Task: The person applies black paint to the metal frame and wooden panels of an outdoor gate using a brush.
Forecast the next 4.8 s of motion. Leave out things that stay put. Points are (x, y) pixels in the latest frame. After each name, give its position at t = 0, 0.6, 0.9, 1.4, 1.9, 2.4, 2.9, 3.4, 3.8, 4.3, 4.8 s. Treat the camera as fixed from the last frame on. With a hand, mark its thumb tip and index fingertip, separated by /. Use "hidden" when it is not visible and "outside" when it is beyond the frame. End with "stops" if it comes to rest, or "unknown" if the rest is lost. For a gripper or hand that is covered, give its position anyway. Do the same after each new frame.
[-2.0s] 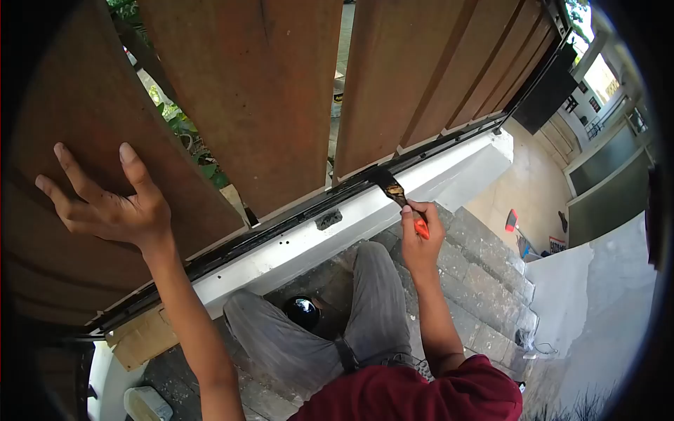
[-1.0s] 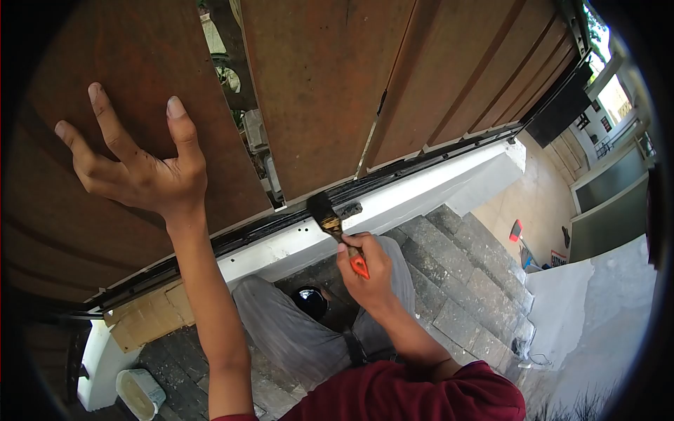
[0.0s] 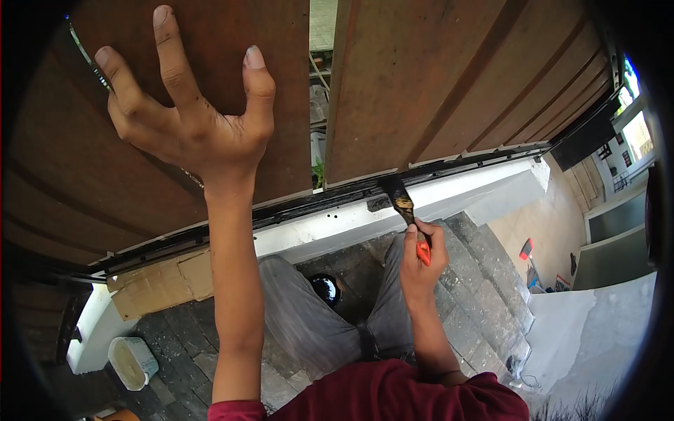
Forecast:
paintbrush with orange-tipped handle: (408, 216) (385, 222) (300, 257) (359, 229) (360, 223) (334, 247) (385, 222) (403, 217) (400, 226) (466, 201) (489, 193)
left hand: (258, 50)/(185, 8) (255, 55)/(186, 11) (255, 53)/(185, 10) (248, 69)/(185, 24) (247, 73)/(184, 28) (244, 75)/(180, 28) (247, 71)/(177, 31) (254, 70)/(178, 33) (254, 69)/(177, 36) unknown
right hand: (410, 227)/(418, 223) (383, 236)/(389, 233) (306, 268)/(315, 260) (361, 243)/(370, 239) (367, 232)/(371, 232) (339, 260)/(350, 253) (383, 241)/(394, 231) (403, 232)/(414, 223) (400, 241)/(412, 233) (464, 213)/(470, 211) (488, 202)/(491, 201)

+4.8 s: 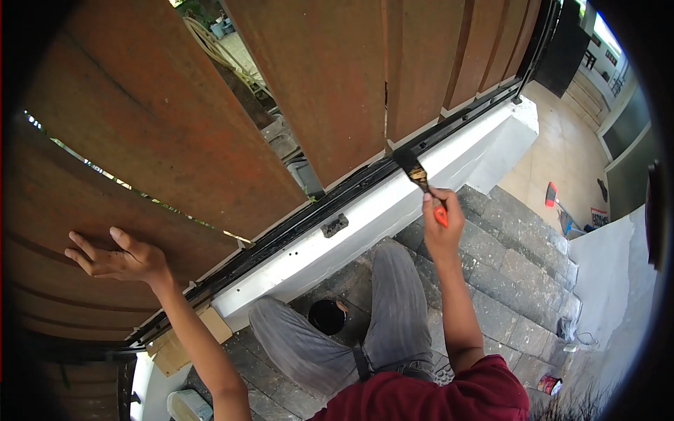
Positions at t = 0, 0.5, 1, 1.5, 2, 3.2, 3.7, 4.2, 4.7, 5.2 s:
paintbrush with orange-tipped handle: (423, 184) (447, 172) (465, 161) (466, 154) (470, 151) (498, 125) (489, 125) (490, 129) (515, 111) (510, 97)
left hand: (113, 226)/(76, 230) (112, 228)/(75, 231) (146, 137)/(101, 123) (173, 93)/(114, 82) (175, 87)/(121, 72) (173, 90)/(115, 83) (172, 93)/(115, 81) (167, 96)/(110, 90) (169, 90)/(113, 89) (173, 90)/(117, 88)
right hand: (424, 196)/(429, 193) (448, 181)/(452, 179) (467, 168)/(469, 167) (474, 160)/(474, 160) (478, 156)/(478, 156) (502, 129)/(504, 131) (490, 129)/(494, 130) (494, 133)/(498, 131) (518, 114)/(519, 115) (510, 97)/(514, 100)

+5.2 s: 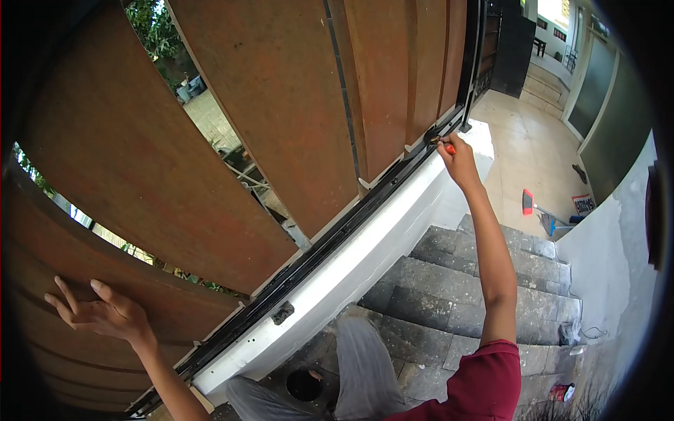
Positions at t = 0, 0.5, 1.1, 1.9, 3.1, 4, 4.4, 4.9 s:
paintbrush with orange-tipped handle: (441, 142) (458, 136) (429, 174) (436, 163) (472, 114) (468, 125) (451, 142) (419, 177)
right hand: (441, 142)/(447, 144) (458, 136)/(460, 140) (434, 176)/(440, 176) (441, 161)/(441, 164) (473, 112)/(475, 115) (468, 124)/(471, 126) (453, 140)/(457, 140) (419, 182)/(426, 178)

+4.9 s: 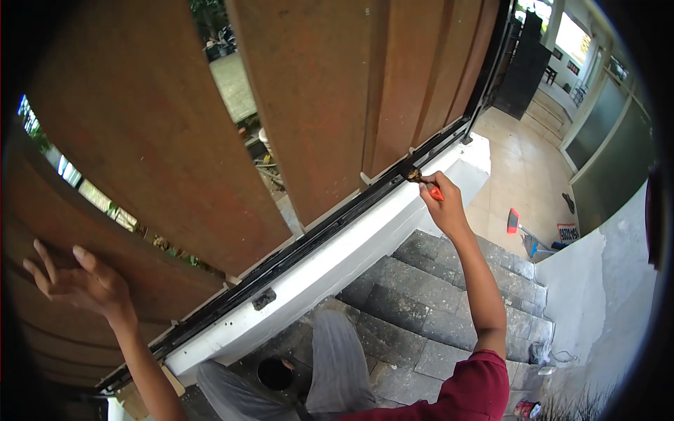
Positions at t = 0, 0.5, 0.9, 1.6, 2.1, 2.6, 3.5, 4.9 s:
paintbrush with orange-tipped handle: (422, 181) (382, 212) (315, 267) (280, 316) (305, 303) (271, 324) (207, 397) hidden
left hand: (74, 243)/(39, 244) (79, 243)/(40, 238) (83, 244)/(42, 238) (88, 245)/(45, 241) (89, 243)/(47, 240) (83, 240)/(42, 240) (88, 243)/(45, 243) (54, 296)/(34, 305)
right hand: (422, 185)/(429, 182) (381, 218)/(390, 215) (315, 276)/(324, 270) (286, 333)/(284, 327) (309, 322)/(306, 318) (274, 343)/(269, 339) (206, 393)/(204, 393) (262, 378)/(254, 369)

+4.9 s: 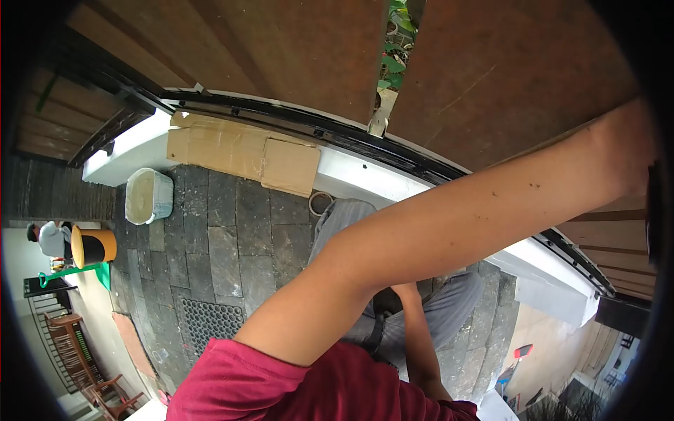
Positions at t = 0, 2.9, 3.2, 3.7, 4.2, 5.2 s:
paintbrush with orange-tipped handle: hidden (421, 283) (482, 317) (539, 356) (530, 354) (559, 375)
right hand: (386, 260)/(390, 245) (429, 286)/(429, 285) (488, 330)/(487, 326) (533, 373)/(533, 370) (524, 370)/(523, 366) (552, 391)/(554, 384)

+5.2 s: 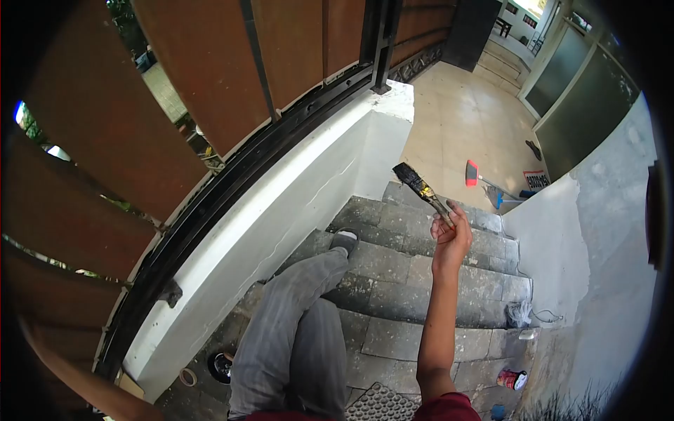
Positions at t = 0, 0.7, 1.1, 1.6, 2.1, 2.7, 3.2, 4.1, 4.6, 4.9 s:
paintbrush with orange-tipped handle: (429, 196) (388, 64) (388, 62) (394, 67) (395, 65) (391, 50) (391, 54) (439, 61) (460, 80) (463, 98)
left hand: (19, 177)/(26, 169) (135, 3)/(134, 16) (120, 6)/(119, 24) (116, 32)/(116, 54) (99, 70)/(101, 95) (99, 115)/(105, 142) (113, 157)/(121, 187) (213, 188)/(230, 235) (369, 139)/(356, 190) (483, 327)/(476, 341)
right hand: (455, 212)/(449, 202) (392, 68)/(396, 68) (395, 64)/(398, 66) (402, 69)/(404, 69) (400, 66)/(403, 67) (394, 52)/(400, 53) (394, 55)/(399, 56) (439, 60)/(448, 65) (463, 76)/(463, 79) (463, 92)/(460, 91)

